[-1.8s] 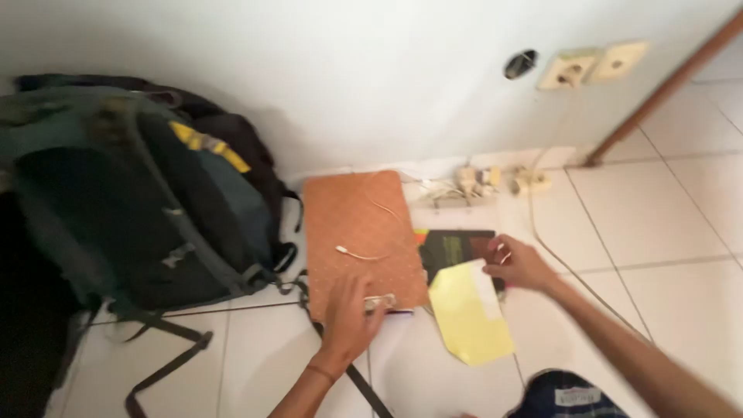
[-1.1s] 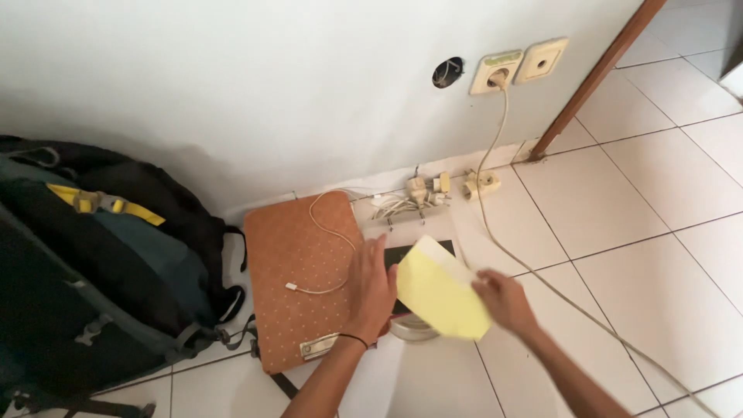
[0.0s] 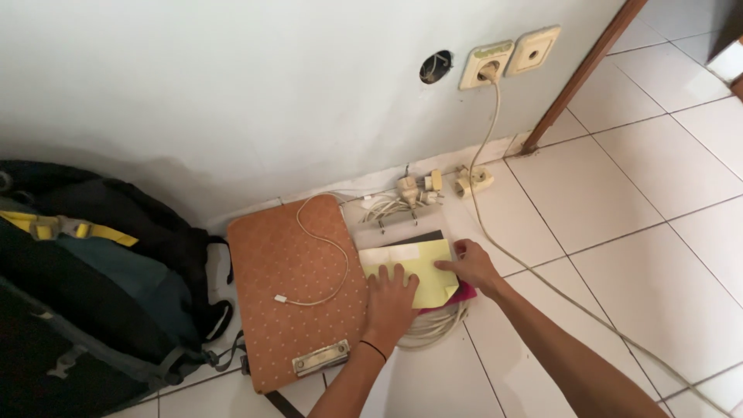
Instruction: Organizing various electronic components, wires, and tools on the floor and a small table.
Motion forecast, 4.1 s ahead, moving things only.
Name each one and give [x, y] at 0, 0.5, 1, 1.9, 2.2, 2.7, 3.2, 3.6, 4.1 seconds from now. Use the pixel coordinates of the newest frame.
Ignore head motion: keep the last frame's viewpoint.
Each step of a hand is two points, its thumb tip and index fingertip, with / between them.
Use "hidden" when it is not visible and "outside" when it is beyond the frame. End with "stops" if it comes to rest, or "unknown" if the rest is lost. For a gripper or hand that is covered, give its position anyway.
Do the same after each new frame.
yellow paper sheet: [410, 271] [437, 274] [429, 303] [260, 298] stops
clear binder with stacked notebooks: [412, 252] [444, 272] [439, 291] [281, 286] [276, 262] stops
short white USB cable: [339, 247] [339, 247] [307, 241] [227, 232] [253, 201] [334, 282] [294, 221] [256, 263] [311, 293]
left hand: [416, 309]/[411, 278] [381, 268]/[358, 253] [316, 295]/[311, 279] [205, 236]/[221, 240] [145, 216]/[177, 237] [326, 232]/[339, 255] [258, 236]/[252, 257] [193, 226]/[213, 225] [322, 262]/[325, 290]
right hand: [438, 262]/[456, 245] [472, 263]/[471, 243] [472, 280]/[461, 258] [315, 259]/[314, 207] [354, 189]/[354, 202] [349, 294]/[339, 288] [382, 231]/[380, 232] [362, 278]/[343, 268] [330, 280]/[324, 267]

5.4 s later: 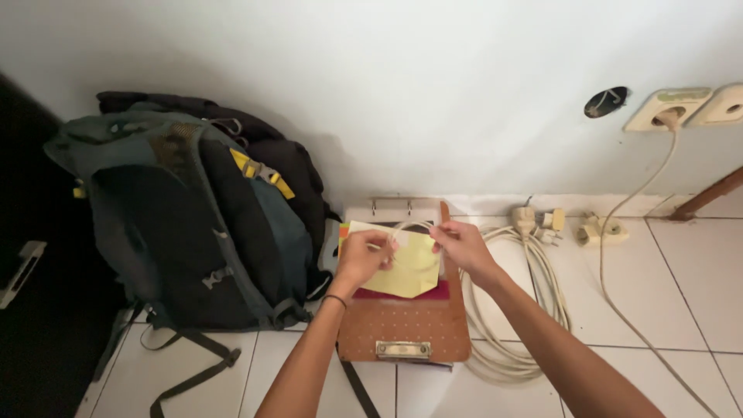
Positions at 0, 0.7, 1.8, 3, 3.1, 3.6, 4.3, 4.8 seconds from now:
short white USB cable: [412, 228] [408, 213] [421, 214] [415, 241] [417, 245] [415, 244] [424, 246] [405, 239]
left hand: [398, 247]/[396, 248] [369, 221]/[361, 220] [388, 214]/[386, 198] [404, 229]/[405, 235] [406, 229]/[406, 232] [397, 231]/[398, 237] [404, 232]/[403, 234] [384, 232]/[386, 234]
right hand: [434, 229]/[432, 238] [428, 241]/[430, 219] [444, 215]/[442, 216] [422, 244]/[425, 243] [427, 238]/[422, 242] [434, 260]/[427, 260] [446, 248]/[423, 254] [428, 262]/[433, 237]

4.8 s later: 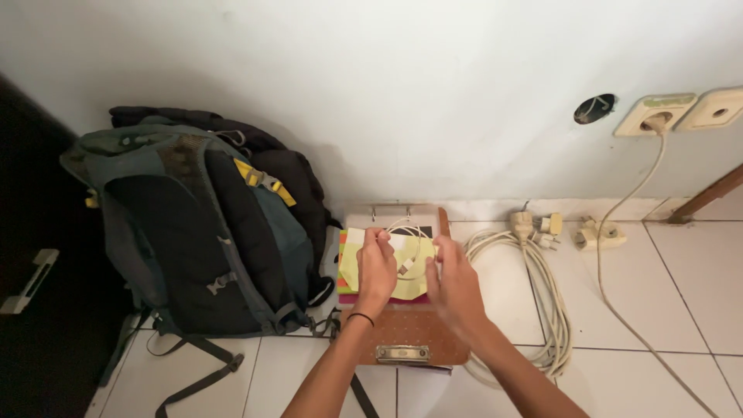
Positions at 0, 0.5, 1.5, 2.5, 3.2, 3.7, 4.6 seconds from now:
short white USB cable: [405, 242] [408, 236] [401, 217] [401, 217] hidden hidden hidden
left hand: [384, 234]/[386, 237] [388, 229]/[390, 234] [383, 228]/[361, 216] [496, 343]/[496, 335] outside outside unknown
right hand: [427, 262]/[432, 238] [413, 264]/[424, 263] [441, 227]/[445, 207] [554, 312]/[565, 297] outside outside unknown

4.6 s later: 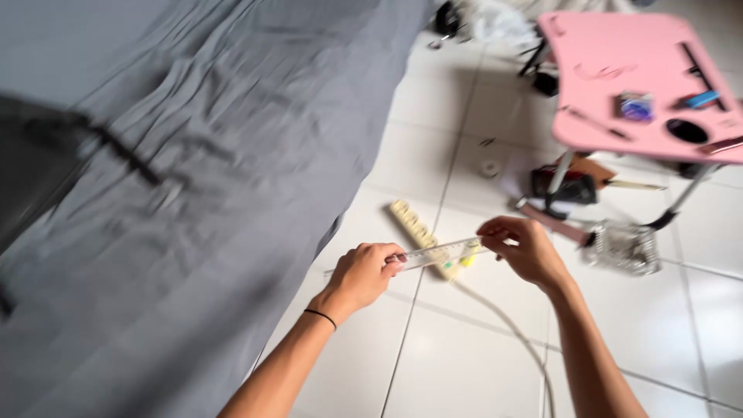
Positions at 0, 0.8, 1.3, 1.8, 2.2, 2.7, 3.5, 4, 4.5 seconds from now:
clear plastic ruler: [439, 252] [702, 66] [665, 68] [651, 53] stops
blue cigarette pack: [635, 107] [635, 107] [635, 107] [635, 107] [620, 130] outside outside stops
left hand: [401, 263]/[400, 260] [630, 13]/[629, 10] [644, 72]/[649, 74] [618, 85]/[613, 87] [621, 118]/[614, 106] outside outside outside [705, 221]/[699, 224]
right hand: [483, 241]/[481, 234] outside [685, 109]/[683, 110] [672, 94]/[675, 98] [636, 122]/[644, 119] outside outside outside outside

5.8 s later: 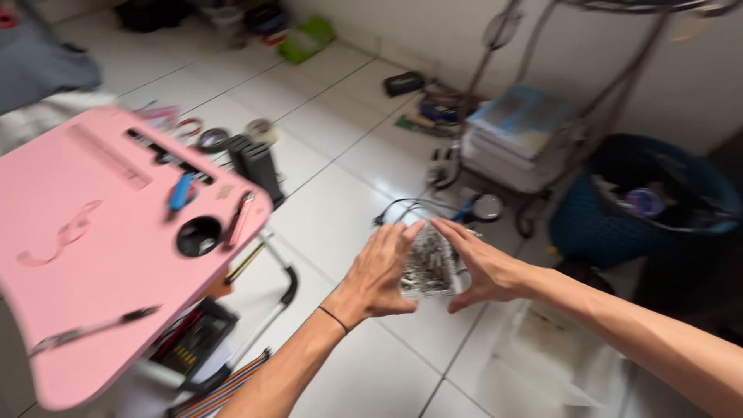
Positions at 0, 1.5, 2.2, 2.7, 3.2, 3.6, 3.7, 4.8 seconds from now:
square glass ashtray: [430, 261] [680, 179] [684, 177] [661, 196] [560, 218] [581, 224] [590, 226] [678, 171]
left hand: [414, 302]/[420, 218] [520, 179]/[525, 184] [513, 182]/[520, 186] [609, 249]/[559, 170] [558, 241]/[512, 172] [569, 251]/[544, 175] [575, 251]/[549, 177] [489, 191]/[483, 192]
right hand: [454, 311]/[432, 218] [728, 204]/[709, 146] [723, 204]/[714, 146] [668, 236]/[700, 177] [606, 230]/[582, 203] [629, 262]/[605, 213] [624, 267]/[612, 215] [719, 213]/[701, 150]

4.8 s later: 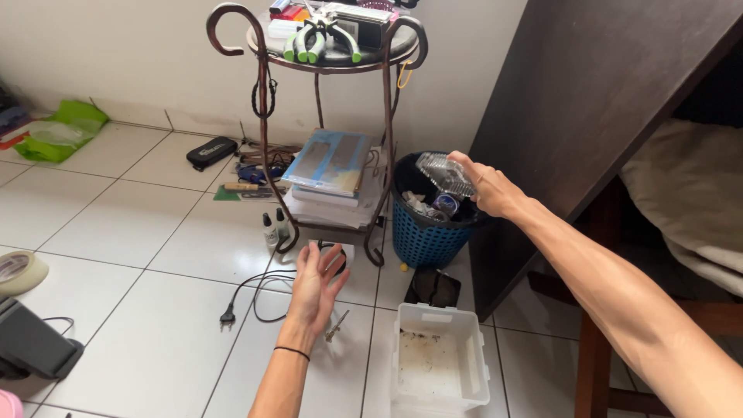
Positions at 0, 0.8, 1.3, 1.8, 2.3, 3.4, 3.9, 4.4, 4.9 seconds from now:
square glass ashtray: [446, 174] [439, 176] [446, 188] [463, 167] [409, 229] [436, 182] [434, 183] [440, 177] [408, 254]
left hand: [311, 246]/[313, 244] [314, 244]/[311, 245] [315, 242]/[311, 243] [368, 247]/[341, 230] [428, 263]/[357, 193] [315, 235]/[309, 232] [309, 235]/[310, 230] [306, 237]/[308, 232] [386, 321]/[323, 248]
right hand: [483, 196]/[451, 155] [483, 197]/[451, 168] [479, 198]/[462, 156] [463, 187]/[473, 176] [444, 234]/[418, 233] [434, 200]/[451, 167] [432, 201]/[457, 167] [432, 195]/[460, 170] [444, 240]/[394, 241]

